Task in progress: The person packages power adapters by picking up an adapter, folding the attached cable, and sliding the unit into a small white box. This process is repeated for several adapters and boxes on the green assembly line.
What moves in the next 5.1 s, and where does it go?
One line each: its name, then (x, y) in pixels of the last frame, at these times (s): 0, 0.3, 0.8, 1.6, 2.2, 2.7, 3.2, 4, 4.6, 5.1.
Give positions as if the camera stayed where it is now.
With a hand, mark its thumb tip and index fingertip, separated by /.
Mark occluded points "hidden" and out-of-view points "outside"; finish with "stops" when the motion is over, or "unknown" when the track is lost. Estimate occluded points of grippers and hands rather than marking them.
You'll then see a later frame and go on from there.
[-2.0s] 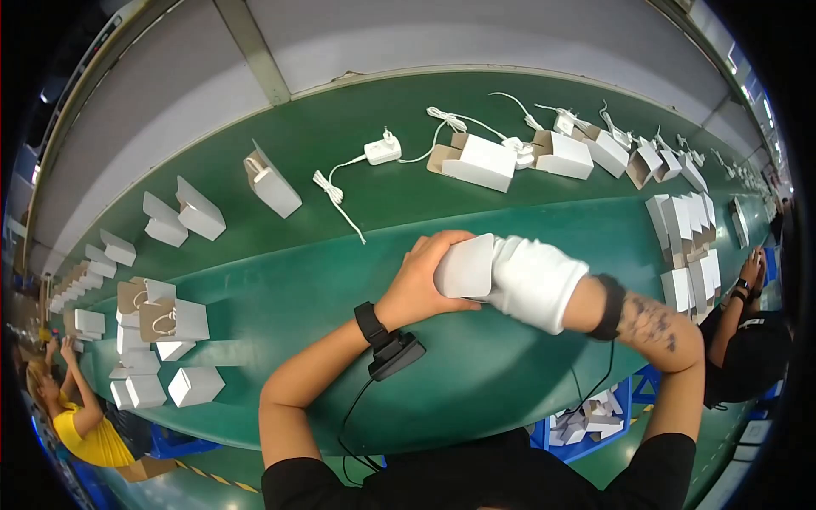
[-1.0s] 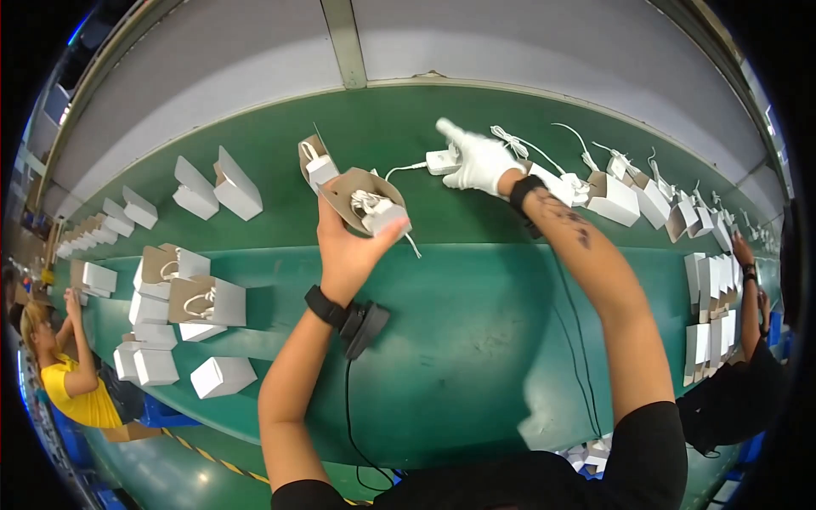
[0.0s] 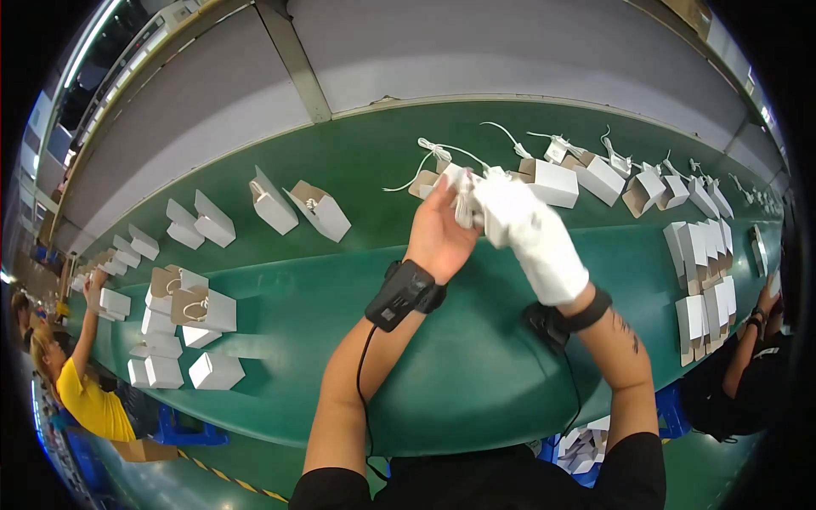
small white box: (431, 184) (431, 184) (434, 169) (513, 217) (433, 180) (455, 189) stops
small white box: (548, 182) (548, 182) (548, 182) (548, 182) (548, 182) (548, 182) (548, 182) (548, 182) (537, 173) (591, 222)
white power adapter with cable: (474, 198) (513, 186) (591, 235) (528, 219) (437, 188) hidden hidden hidden hidden hidden
white power adapter with cable: (504, 181) (504, 181) (504, 181) (504, 181) (498, 165) (579, 91) (631, 216) (645, 203) (644, 225) (617, 220)
left hand: (428, 173)/(479, 173) (472, 179)/(478, 167) (434, 190)/(408, 166) (520, 248)/(508, 197) (452, 186)/(411, 159) (467, 177)/(465, 170) (562, 160)/(592, 178) (586, 194)/(592, 171) (529, 199)/(525, 159) (588, 242)/(598, 205)
right hand: (511, 224)/(488, 182) (535, 214)/(514, 204) (586, 252)/(587, 221) (531, 241)/(530, 230) (498, 163)/(509, 155) (597, 82)/(576, 73) (667, 217)/(633, 200) (647, 197)/(636, 194) (654, 233)/(636, 217) (620, 228)/(617, 206)

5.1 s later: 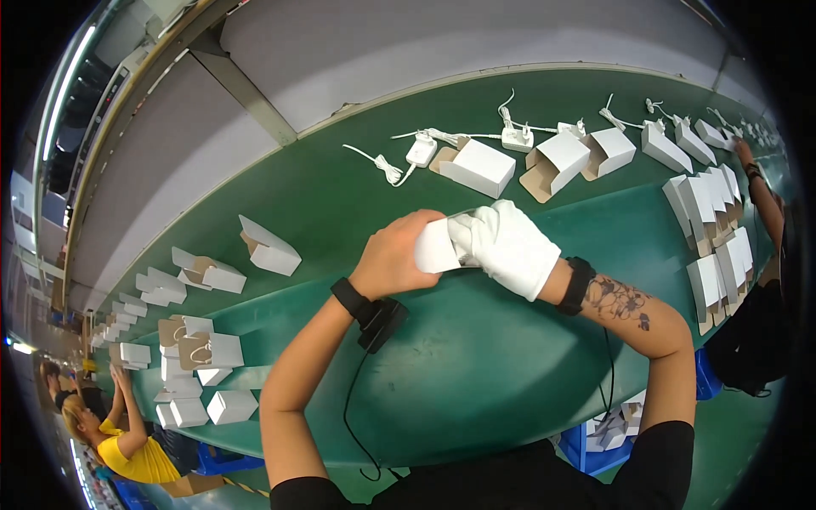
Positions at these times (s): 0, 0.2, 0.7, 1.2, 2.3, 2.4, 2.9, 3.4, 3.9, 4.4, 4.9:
small white box: (442, 244) (444, 248) (432, 218) (428, 227) (444, 230) (447, 224) (335, 199) (329, 209) stops
small white box: (476, 167) (476, 167) (476, 167) (476, 167) (476, 167) (476, 167) (476, 167) (476, 167) (476, 167) (476, 167) (407, 201)
white power adapter with cable: (467, 240) (466, 246) (437, 221) (430, 229) hidden hidden (344, 204) (323, 205) (323, 205) hidden hidden
white power adapter with cable: (422, 150) (422, 150) (422, 150) (422, 150) (422, 150) (422, 150) (422, 163) (469, 157) (476, 177) (513, 183) (588, 209)
left hand: (432, 271)/(442, 225) (446, 276)/(443, 225) (439, 247)/(414, 201) (450, 245)/(417, 202) (468, 239)/(432, 209) (467, 235)/(431, 207) (346, 198)/(300, 200) (368, 176)/(397, 163) (451, 174)/(461, 153) (472, 160)/(461, 145) (417, 223)/(385, 188)
right hand: (468, 250)/(452, 227) (488, 244)/(478, 231) (461, 211)/(460, 205) (443, 223)/(437, 213) (448, 216)/(450, 208) (448, 209)/(448, 201) (421, 176)/(417, 166) (453, 180)/(451, 150) (474, 198)/(475, 171) (520, 180)/(502, 169) (601, 192)/(566, 207)

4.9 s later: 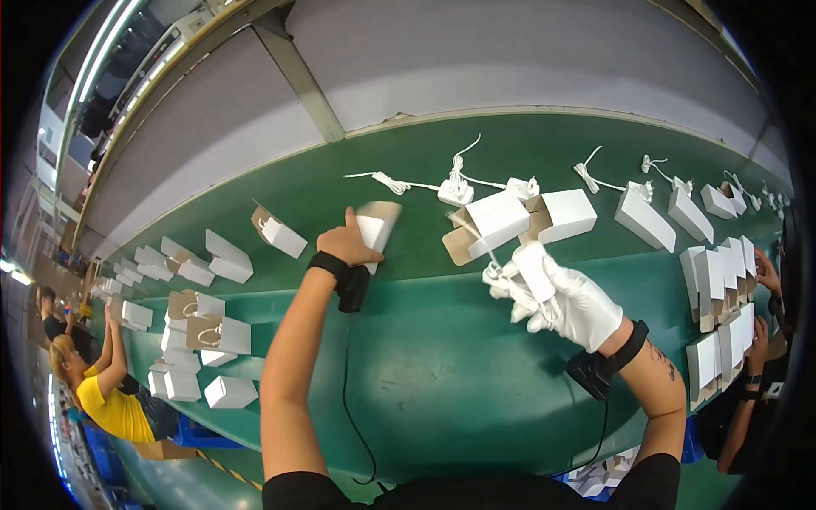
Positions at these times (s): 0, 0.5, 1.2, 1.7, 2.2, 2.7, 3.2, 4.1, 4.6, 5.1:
small white box: (375, 229) (429, 275) (440, 268) (462, 281) (469, 262) (474, 257) (382, 223) (370, 231) stops
white power adapter with cable: (533, 272) (489, 287) (535, 286) (523, 280) (504, 255) (480, 251) (380, 226) hidden hidden hidden
white power adapter with cable: (455, 193) (455, 193) (455, 193) (455, 193) (455, 193) (455, 193) (455, 193) (511, 150) (598, 156) (583, 240)
white power adapter with cable: (523, 187) (523, 187) (523, 187) (523, 187) (523, 187) (523, 187) (586, 238) (652, 307) (662, 341) (662, 341)
left hand: (377, 254)/(354, 214) (418, 298)/(423, 255) (419, 277)/(418, 244) (448, 297)/(448, 260) (476, 292)/(465, 247) (478, 280)/(466, 236) (410, 231)/(378, 207) (522, 172)/(502, 148) (607, 223)/(585, 192) (562, 189)/(563, 183)
right hand: (547, 254)/(507, 265) (489, 297)/(472, 270) (558, 286)/(529, 286) (525, 289)/(511, 272) (506, 266)/(491, 247) (482, 265)/(476, 251) (460, 186)/(452, 177) (665, 312)/(666, 282) (624, 192)/(594, 197) (589, 255)/(573, 241)

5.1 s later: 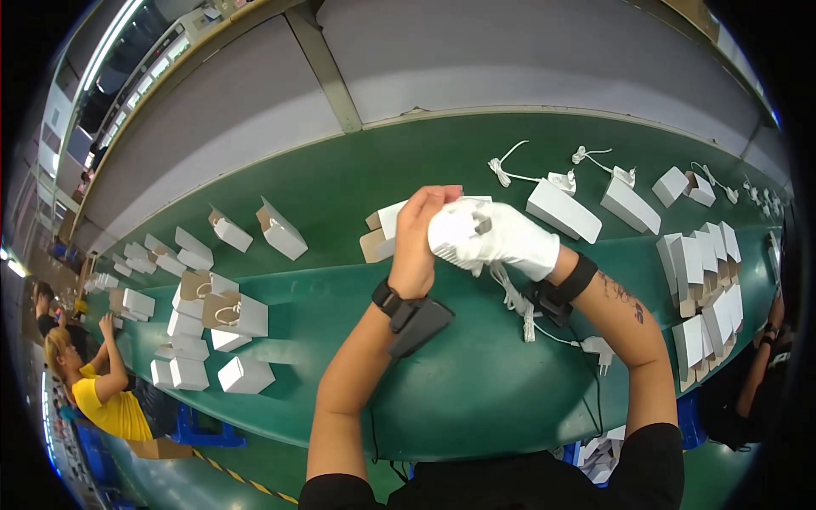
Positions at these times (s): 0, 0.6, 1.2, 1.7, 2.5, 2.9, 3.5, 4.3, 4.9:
small white box: (384, 227) (384, 227) (384, 227) (405, 180) (518, 256) (536, 235) (388, 203) stops
white power adapter with cable: (456, 232) (458, 170) (479, 206) (584, 195) (565, 242) (571, 222) (430, 187) (430, 187) hidden
white power adapter with cable: (561, 182) (561, 182) (561, 182) (561, 182) (561, 182) (561, 182) (539, 186) (576, 215) (578, 217)
left hand: (426, 185)/(441, 179) (374, 210)/(424, 199) (417, 213)/(410, 226) (422, 184)/(386, 171) (500, 279)/(510, 228) (524, 261)/(522, 208) (392, 202)/(351, 184) (502, 195)/(528, 190) (446, 224)/(463, 189)
right hand: (447, 245)/(439, 233) (448, 179)/(424, 178) (469, 228)/(472, 218) (584, 195)/(550, 188) (544, 262)/(535, 241) (557, 239)/(550, 229) (543, 191)/(540, 175) (604, 227)/(575, 204) (579, 222)/(568, 211)

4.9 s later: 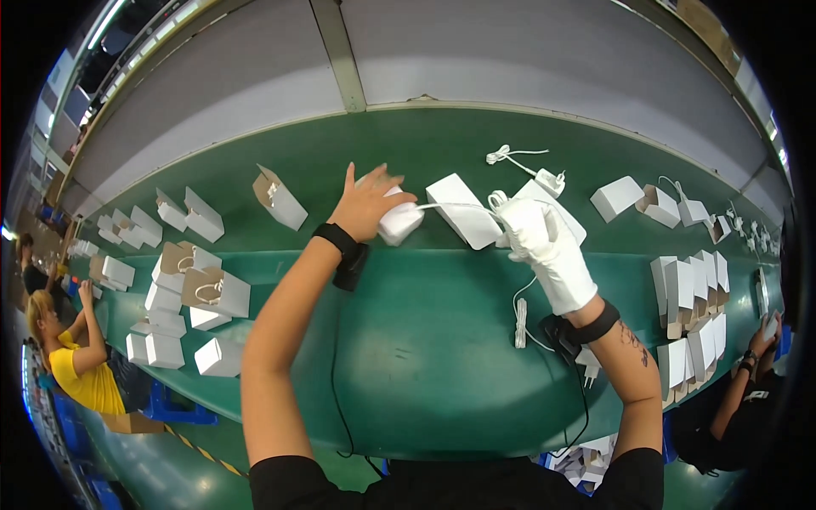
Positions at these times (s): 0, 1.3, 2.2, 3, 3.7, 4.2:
small white box: (399, 217) (473, 251) (509, 209) (412, 174) stops
white power adapter with cable: (520, 223) (547, 240) (553, 200) (418, 166) hidden hidden
white power adapter with cable: (549, 182) (549, 182) hidden (619, 75) (631, 269) (620, 271)
left hand: (386, 216)/(403, 178) (466, 275)/(468, 224) (493, 221)/(493, 175) (549, 180)/(567, 206) (606, 186)/(620, 198) (610, 195)/(629, 221)
right hand: (524, 228)/(518, 212) (542, 262)/(528, 234) (549, 207)/(543, 188) (587, 84)/(591, 77) (620, 280)/(627, 263) (603, 289)/(602, 252)

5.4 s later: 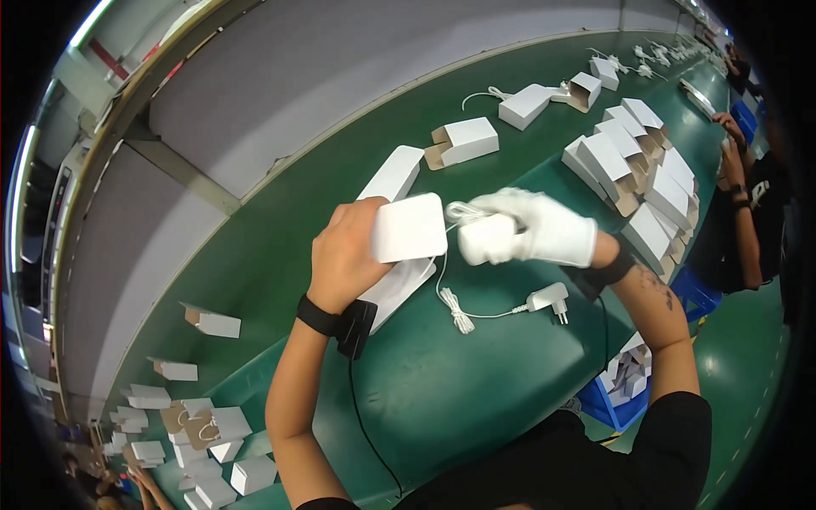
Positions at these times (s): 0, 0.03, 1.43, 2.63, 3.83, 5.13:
small white box: (398, 287) (398, 287) (398, 287) (487, 272) stops
small white box: (408, 228) (403, 228) (422, 265) (263, 271) stops
small white box: (393, 175) (393, 175) (393, 175) (393, 175) (367, 237) (300, 244)
white power adapter with cable: (547, 297) (547, 297) hidden (540, 81) (469, 219) (300, 244)
white power adapter with cable: (487, 238) (497, 233) (427, 263) hidden hidden hidden
left hand: (398, 258)/(389, 215) (397, 257)/(385, 213) (458, 290)/(436, 228) (471, 278)/(454, 242) (376, 257)/(360, 219) (317, 229)/(268, 216)
right hand: (491, 262)/(470, 208) (500, 259)/(481, 204) (461, 275)/(445, 264) (530, 99)/(518, 80) (473, 222)/(443, 214) (454, 138)/(464, 130)

